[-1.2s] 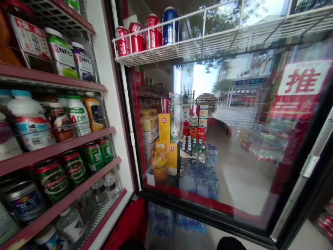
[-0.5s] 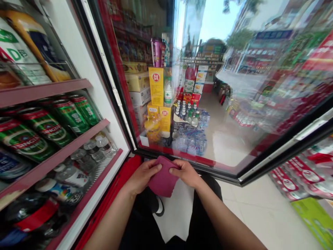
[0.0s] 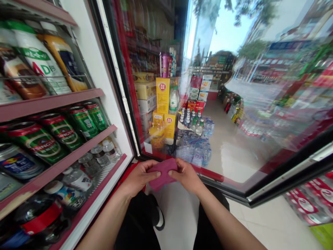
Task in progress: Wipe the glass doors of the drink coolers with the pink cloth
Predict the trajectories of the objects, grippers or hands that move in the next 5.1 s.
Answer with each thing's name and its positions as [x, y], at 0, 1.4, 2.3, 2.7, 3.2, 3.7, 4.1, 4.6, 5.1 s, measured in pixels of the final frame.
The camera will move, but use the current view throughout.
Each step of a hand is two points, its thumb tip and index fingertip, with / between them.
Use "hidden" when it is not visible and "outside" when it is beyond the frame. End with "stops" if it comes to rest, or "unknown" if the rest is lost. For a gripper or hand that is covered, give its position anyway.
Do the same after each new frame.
pink cloth: [163, 173] [138, 81] [130, 77] [130, 76] [141, 78] [157, 83] [166, 83] [187, 89] [211, 92]
left hand: [162, 173]/[162, 168] [130, 72]/[132, 71] [129, 89]/[123, 69] [129, 88]/[123, 69] [140, 90]/[134, 71] [155, 95]/[152, 74] [163, 97]/[162, 75] [182, 102]/[183, 78] [205, 106]/[208, 80]
right hand: [169, 173]/[170, 169] [138, 80]/[138, 81] [131, 91]/[123, 71] [130, 90]/[123, 69] [140, 92]/[134, 72] [157, 99]/[154, 75] [164, 99]/[163, 75] [186, 104]/[186, 78] [208, 108]/[213, 80]

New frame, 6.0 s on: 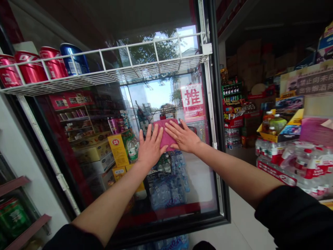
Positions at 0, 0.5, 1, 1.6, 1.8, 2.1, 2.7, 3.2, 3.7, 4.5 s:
pink cloth: [166, 134] [181, 131] [192, 128] [199, 127] [200, 133] [200, 136] [183, 139] [157, 144] [133, 150] [105, 157]
left hand: [167, 145]/[163, 128] [180, 143]/[178, 124] [190, 140]/[190, 121] [197, 140]/[198, 122] [198, 145]/[199, 128] [197, 150]/[198, 132] [181, 153]/[179, 135] [156, 159]/[152, 141] [133, 165]/[127, 146] [105, 171]/[99, 153]
right hand: [170, 144]/[164, 128] [183, 141]/[179, 124] [194, 140]/[191, 121] [197, 141]/[199, 123] [199, 146]/[199, 128] [199, 149]/[199, 131] [183, 152]/[181, 135] [160, 158]/[155, 140] [136, 164]/[130, 146] [109, 171]/[101, 154]

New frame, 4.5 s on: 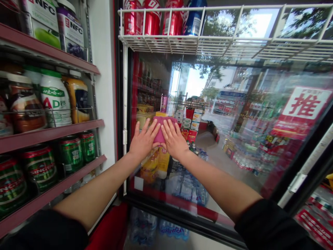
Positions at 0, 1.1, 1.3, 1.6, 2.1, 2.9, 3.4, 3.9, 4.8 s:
pink cloth: [162, 130] [137, 127] [135, 127] [135, 127] [135, 134] [156, 140] [175, 144] [151, 137] [183, 144]
left hand: [159, 142]/[160, 124] [134, 137]/[134, 121] [132, 137]/[132, 122] [131, 139]/[132, 123] [131, 144]/[131, 129] [153, 150]/[154, 135] [169, 155]/[173, 139] [149, 147]/[150, 131] [179, 153]/[180, 138]
right hand: [161, 144]/[160, 126] [136, 138]/[134, 122] [133, 137]/[132, 122] [133, 138]/[131, 124] [133, 144]/[131, 130] [155, 152]/[154, 136] [173, 157]/[172, 141] [152, 149]/[149, 133] [182, 155]/[183, 139]

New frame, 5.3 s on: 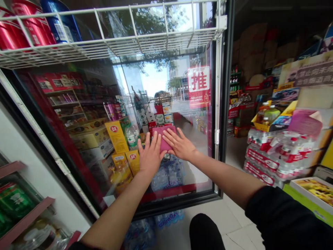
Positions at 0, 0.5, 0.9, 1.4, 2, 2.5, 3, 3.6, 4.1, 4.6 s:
pink cloth: [165, 138] [145, 143] [135, 145] [155, 140] [181, 134] [197, 128] [202, 127] [203, 134] [204, 140] [199, 145]
left hand: [163, 150]/[159, 135] [143, 152]/[141, 137] [134, 154]/[131, 139] [154, 149]/[151, 135] [179, 142]/[178, 128] [193, 137]/[195, 122] [197, 133]/[201, 121] [197, 141]/[202, 129] [198, 147]/[203, 136] [190, 153]/[196, 141]
right hand: [167, 150]/[161, 135] [150, 153]/[142, 139] [142, 156]/[132, 142] [160, 150]/[152, 137] [183, 144]/[179, 128] [196, 140]/[195, 122] [200, 139]/[200, 121] [200, 145]/[201, 129] [201, 151]/[201, 136] [196, 155]/[195, 142]

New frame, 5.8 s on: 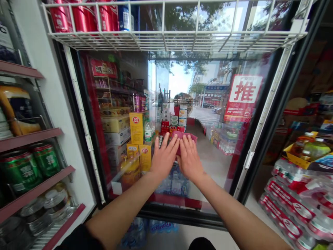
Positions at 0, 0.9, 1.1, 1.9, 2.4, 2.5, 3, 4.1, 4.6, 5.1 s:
pink cloth: [183, 144] [155, 133] [131, 134] [183, 133] [205, 128] [198, 124] [137, 115] [176, 118] [137, 107] [111, 106]
left hand: [175, 153]/[180, 140] [142, 151]/[138, 131] [121, 163]/[116, 144] [123, 171]/[117, 150] [143, 165]/[136, 146] [142, 165]/[135, 146] [125, 170]/[117, 151] [119, 170]/[108, 152] [111, 174]/[101, 155] [103, 178]/[92, 160]
right hand: [180, 154]/[181, 139] [147, 143]/[145, 126] [124, 147]/[119, 130] [176, 142]/[173, 127] [197, 134]/[201, 115] [188, 131]/[194, 111] [127, 125]/[125, 105] [167, 125]/[169, 104] [127, 117]/[123, 96] [100, 117]/[92, 97]

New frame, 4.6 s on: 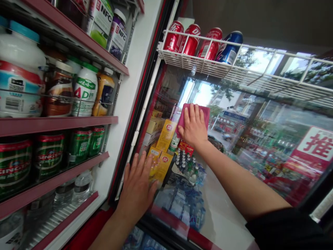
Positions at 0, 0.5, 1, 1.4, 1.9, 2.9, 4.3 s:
pink cloth: [194, 121] [168, 112] [150, 135] [146, 153] [158, 133] hidden [242, 166]
left hand: [153, 177]/[151, 156] [142, 178]/[140, 157] [133, 184]/[132, 162] [133, 188]/[134, 164] [143, 181]/[143, 158] [208, 187]/[213, 164] [229, 192]/[232, 168]
right hand: [179, 126]/[185, 107] [155, 118]/[157, 100] [137, 141]/[141, 124] [135, 162]/[134, 146] [147, 141]/[148, 124] unknown

